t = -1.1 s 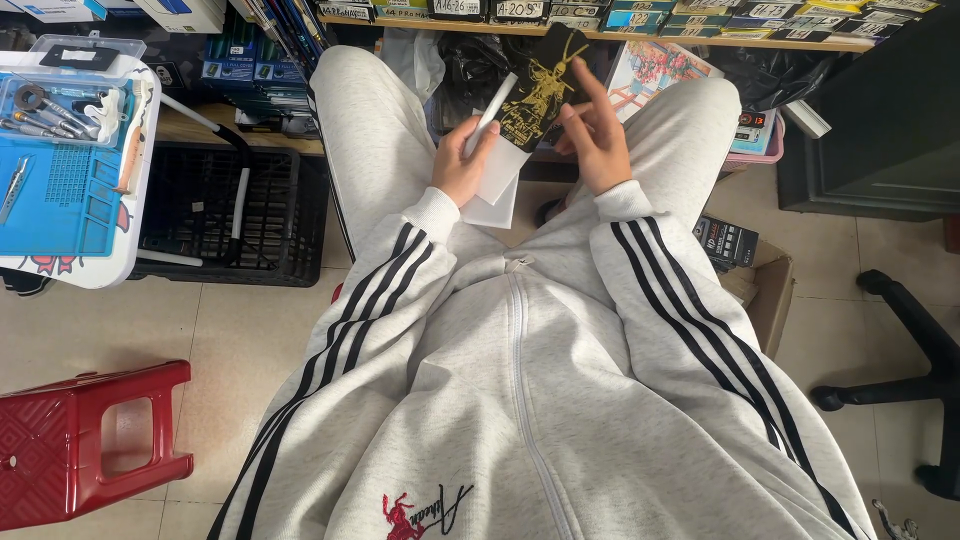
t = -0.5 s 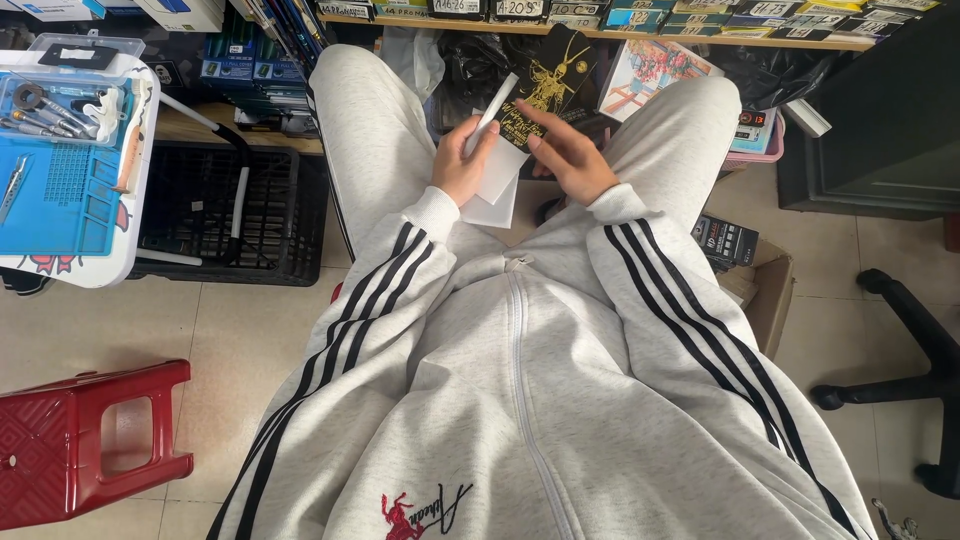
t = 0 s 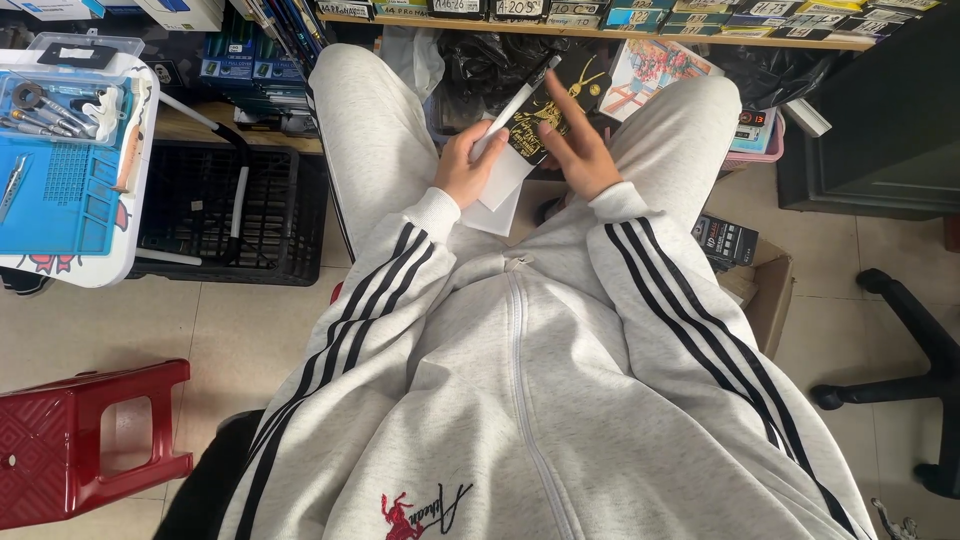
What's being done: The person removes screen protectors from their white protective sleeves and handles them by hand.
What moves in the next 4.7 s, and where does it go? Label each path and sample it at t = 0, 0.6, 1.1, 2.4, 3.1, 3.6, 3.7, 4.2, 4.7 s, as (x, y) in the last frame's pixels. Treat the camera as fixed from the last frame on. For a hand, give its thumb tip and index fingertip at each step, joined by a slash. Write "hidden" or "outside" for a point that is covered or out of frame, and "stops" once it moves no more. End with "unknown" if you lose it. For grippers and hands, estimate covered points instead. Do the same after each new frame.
black screen protector with gold print: (558, 99) (539, 84) (565, 98) (571, 88) (562, 106) (542, 121) (536, 122) hidden hidden
left hand: (506, 130)/(502, 148) (492, 120)/(490, 140) (513, 132)/(520, 139) (513, 133)/(514, 147) (511, 132)/(512, 145) (509, 131)/(508, 147) (509, 130)/(509, 147) (508, 131)/(510, 146) (509, 129)/(513, 137)
right hand: (540, 126)/(548, 75) (576, 100)/(584, 93) (559, 111)/(570, 129) (567, 106)/(566, 94) (581, 96)/(598, 60) (558, 111)/(556, 92) (556, 114)/(548, 98) (539, 130)/(531, 130) (533, 136)/(534, 125)

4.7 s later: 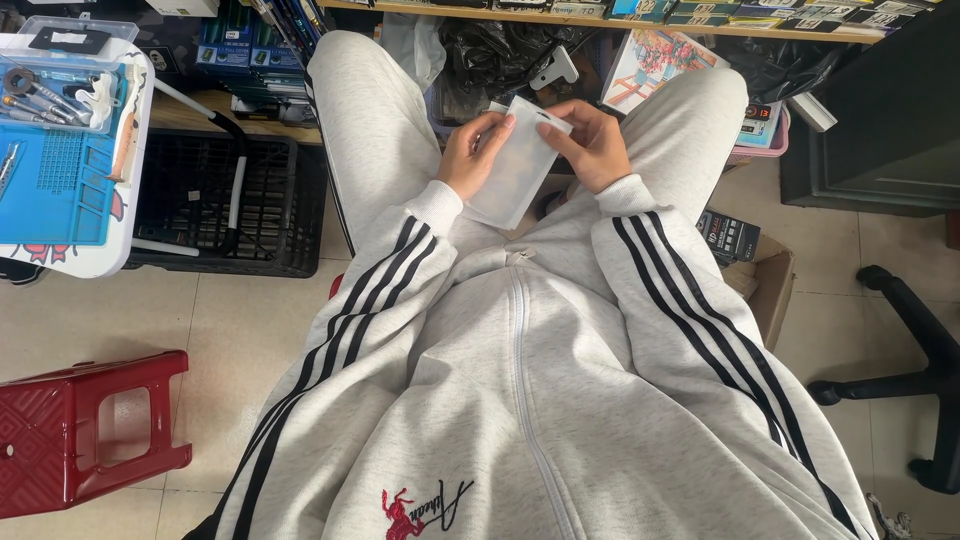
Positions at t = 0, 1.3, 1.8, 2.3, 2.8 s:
white translucent protective sleeve: (518, 162) (523, 146) (524, 145) (530, 140) (546, 118)
left hand: (512, 120)/(516, 128) (517, 123)/(494, 148) (517, 123)/(497, 148) (518, 123)/(514, 141) (518, 124)/(515, 140)
right hand: (536, 127)/(538, 116) (549, 116)/(550, 99) (549, 118)/(550, 100) (555, 111)/(561, 93) (566, 102)/(567, 90)

